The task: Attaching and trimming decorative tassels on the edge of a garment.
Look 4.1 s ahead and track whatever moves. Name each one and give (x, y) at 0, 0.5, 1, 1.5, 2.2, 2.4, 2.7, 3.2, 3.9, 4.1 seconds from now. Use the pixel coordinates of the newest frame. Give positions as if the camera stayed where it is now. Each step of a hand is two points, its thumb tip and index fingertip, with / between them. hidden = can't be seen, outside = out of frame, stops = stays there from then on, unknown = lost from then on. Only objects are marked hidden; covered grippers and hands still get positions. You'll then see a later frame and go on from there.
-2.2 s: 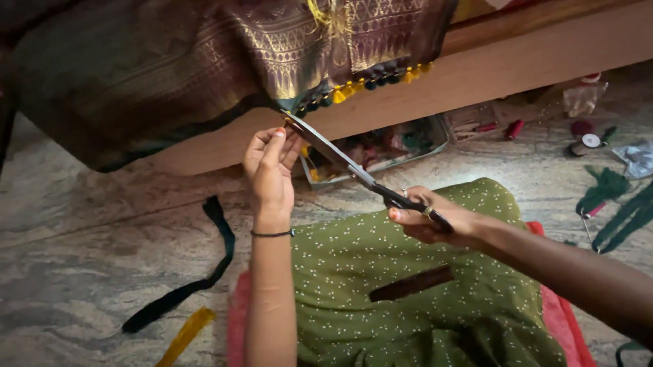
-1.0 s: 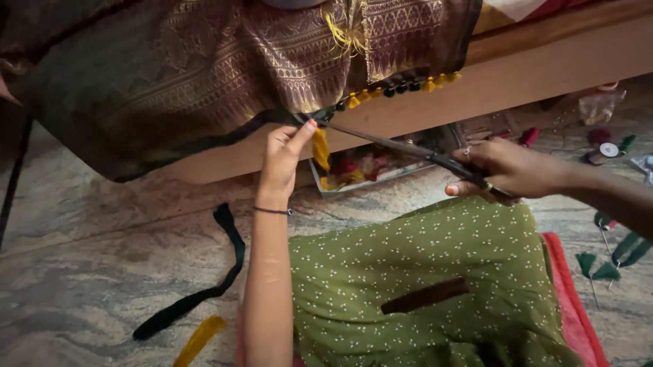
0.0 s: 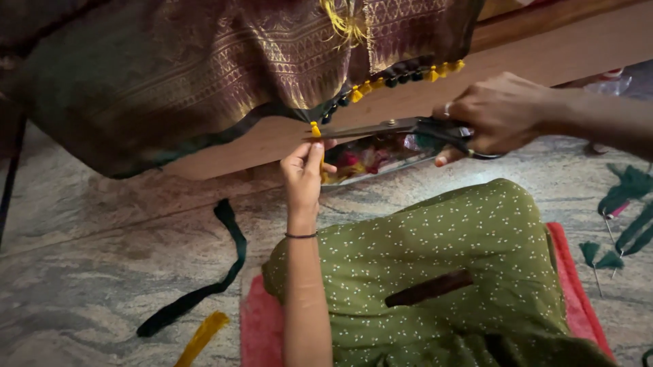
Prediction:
large black-handled scissors: (410, 126) (407, 126) (408, 129) (410, 128) (498, 240) (462, 330) stops
yellow thread bundle with needle: (322, 165) (324, 167) (328, 163) (337, 171) (354, 155) (346, 152) (384, 158) (448, 198) stops
brocade saree with tassels: (255, 69) (255, 71) (257, 70) (258, 70) (256, 75) (256, 75) (256, 75) (256, 75) (256, 75) (230, 66)
left hand: (318, 142)/(330, 140) (318, 143)/(330, 142) (318, 143)/(330, 143) (320, 143)/(331, 144) (311, 152)/(321, 150) (316, 156)/(325, 154) (348, 162)/(356, 159) (342, 160)/(339, 159) (266, 135)/(282, 127) (286, 136)/(295, 129)
right hand: (447, 160)/(447, 131) (440, 164)/(450, 132) (441, 164)/(460, 136) (445, 168)/(453, 136) (491, 270)/(508, 260) (501, 342)/(494, 322) (382, 209)/(386, 188) (496, 246)/(497, 241) (353, 160)/(347, 145) (337, 125)/(322, 119)

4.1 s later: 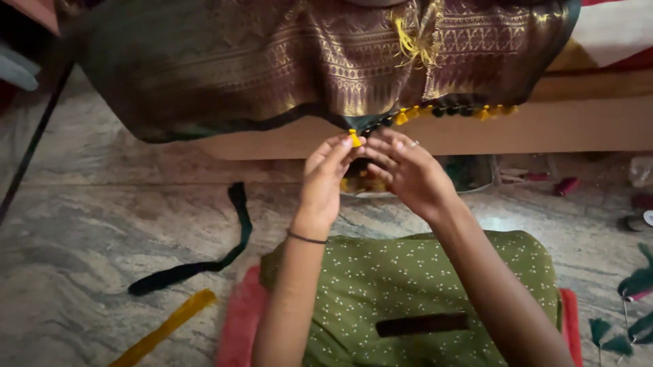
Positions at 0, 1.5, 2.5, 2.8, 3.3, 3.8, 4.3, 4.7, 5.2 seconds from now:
brocade saree with tassels: (306, 63) (311, 57) (326, 62) (327, 63) (328, 61) (338, 63) (337, 63) (335, 61) (346, 63)
left hand: (343, 141)/(352, 137) (376, 139)/(377, 133) (396, 137)/(400, 137) (400, 138)/(402, 134) (345, 139)/(399, 120) (423, 133)/(428, 132) (425, 134)/(428, 133) (419, 134)/(420, 130) (385, 139)/(410, 124)
right hand: (397, 142)/(381, 132) (498, 109)/(480, 110) (471, 120)/(453, 121) (418, 144)/(428, 128) (518, 109)/(505, 111) (574, 106)/(565, 108) (563, 106)/(554, 108) (467, 125)/(453, 119) (486, 138)/(494, 128)

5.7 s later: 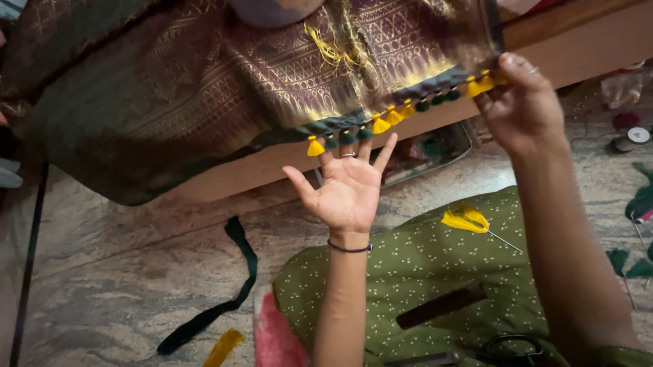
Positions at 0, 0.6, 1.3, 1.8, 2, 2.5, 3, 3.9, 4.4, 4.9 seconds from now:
large black-handled scissors: (469, 355) (468, 349) (483, 304) (432, 175) (429, 166) (419, 154) (405, 157) (429, 156) (424, 151) (435, 158)
brocade saree with tassels: (265, 82) (264, 82) (253, 98) (244, 106) (242, 104) (246, 109) (245, 106) (249, 102) stops
left hand: (281, 168)/(318, 135) (282, 136)/(297, 130) (314, 137)/(294, 129) (309, 148)/(294, 136) (307, 150)/(288, 133) (307, 154)/(300, 142) (304, 155)/(301, 143) (311, 151)/(312, 146) (319, 149)/(322, 147) (320, 146)/(322, 147)
right hand: (502, 64)/(508, 66) (520, 349)/(504, 334) (543, 321)/(531, 313) (487, 190)/(482, 174) (510, 163)/(477, 142) (493, 157)/(480, 131) (467, 157)/(463, 141) (503, 154)/(482, 132) (494, 152)/(485, 139) (515, 151)/(489, 134)

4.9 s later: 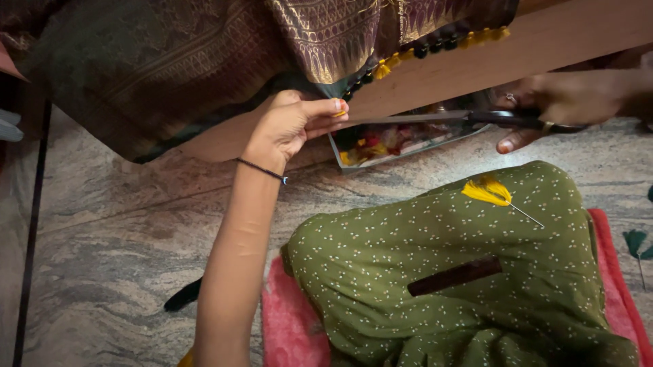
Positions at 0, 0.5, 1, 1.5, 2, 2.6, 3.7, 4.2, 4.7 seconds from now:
large black-handled scissors: (465, 117) (454, 110) (465, 118) (460, 109) (458, 111) (462, 114) (492, 173) (497, 314) (475, 330)
brocade saree with tassels: (265, 46) (265, 43) (266, 46) (266, 45) (268, 44) (272, 45) (265, 40) (259, 50) (249, 42)
left hand: (337, 103)/(339, 105) (339, 106)/(338, 106) (339, 104)/(338, 106) (340, 105)/(342, 105) (343, 104)/(345, 104) (342, 109)/(344, 108) (338, 130)/(345, 118) (325, 107)/(337, 111) (324, 118)/(339, 119)
right hand: (544, 123)/(517, 104) (515, 128)/(502, 114) (518, 141)/(520, 123) (513, 135)/(521, 121) (517, 130)/(505, 103) (503, 142)/(507, 126) (500, 210)/(511, 206) (501, 332)/(504, 307) (378, 165)/(378, 157)

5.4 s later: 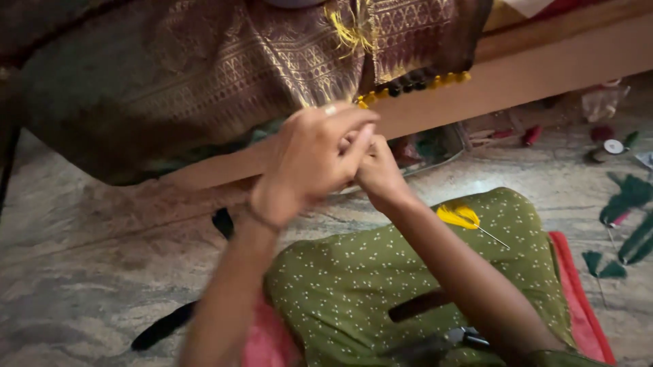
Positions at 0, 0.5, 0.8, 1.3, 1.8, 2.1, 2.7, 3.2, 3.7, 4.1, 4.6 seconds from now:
large black-handled scissors: (449, 338) (449, 338) (449, 338) (449, 338) (449, 338) (472, 349) (453, 222) (443, 158) (445, 148) (451, 149) (459, 153)
brocade saree with tassels: (255, 73) (259, 71) (255, 68) (260, 66) (265, 67) (270, 63) (237, 53) (232, 50) (241, 47) stops
left hand: (358, 122)/(360, 115) (348, 137)/(343, 135) (339, 140)/(329, 131) (340, 131)/(333, 131) (340, 135)/(333, 139) (344, 127)/(361, 127) (333, 85)/(346, 80) (330, 78)/(343, 77) stops
right hand: (341, 139)/(334, 142) (344, 137)/(336, 145) (349, 135)/(347, 142) (358, 144)/(359, 148) (495, 335)/(494, 334) outside/(521, 356) (458, 268)/(467, 250) (427, 215)/(455, 203) (428, 204)/(451, 192) (432, 203)/(456, 192) (438, 212)/(464, 195)

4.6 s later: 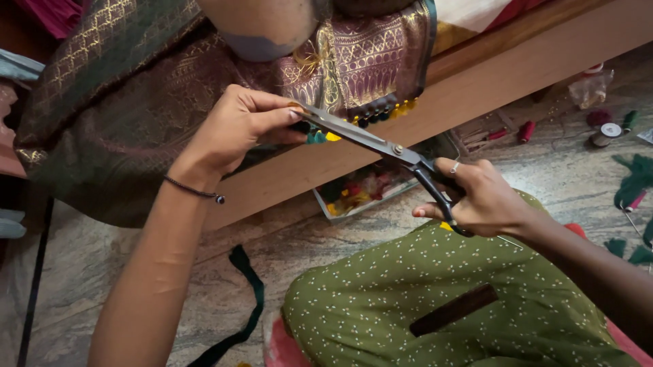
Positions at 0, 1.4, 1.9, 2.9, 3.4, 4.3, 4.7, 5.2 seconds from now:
brocade saree with tassels: (214, 96) (217, 99) (218, 99) (217, 100) (217, 102) (219, 101) (222, 101) (226, 109)
left hand: (293, 113)/(306, 109) (296, 126)/(305, 119) (294, 125)/(303, 120) (295, 131)/(303, 127) (293, 132)/(300, 127) (291, 130)/(299, 124) (292, 134)/(300, 128) (304, 158)/(312, 150)
right hand: (419, 213)/(441, 193) (422, 204)/(450, 186) (429, 200)/(457, 190) (422, 207)/(443, 195) (424, 214)/(452, 197) (427, 210)/(450, 193) (421, 212)/(440, 193) (434, 210)/(463, 197)

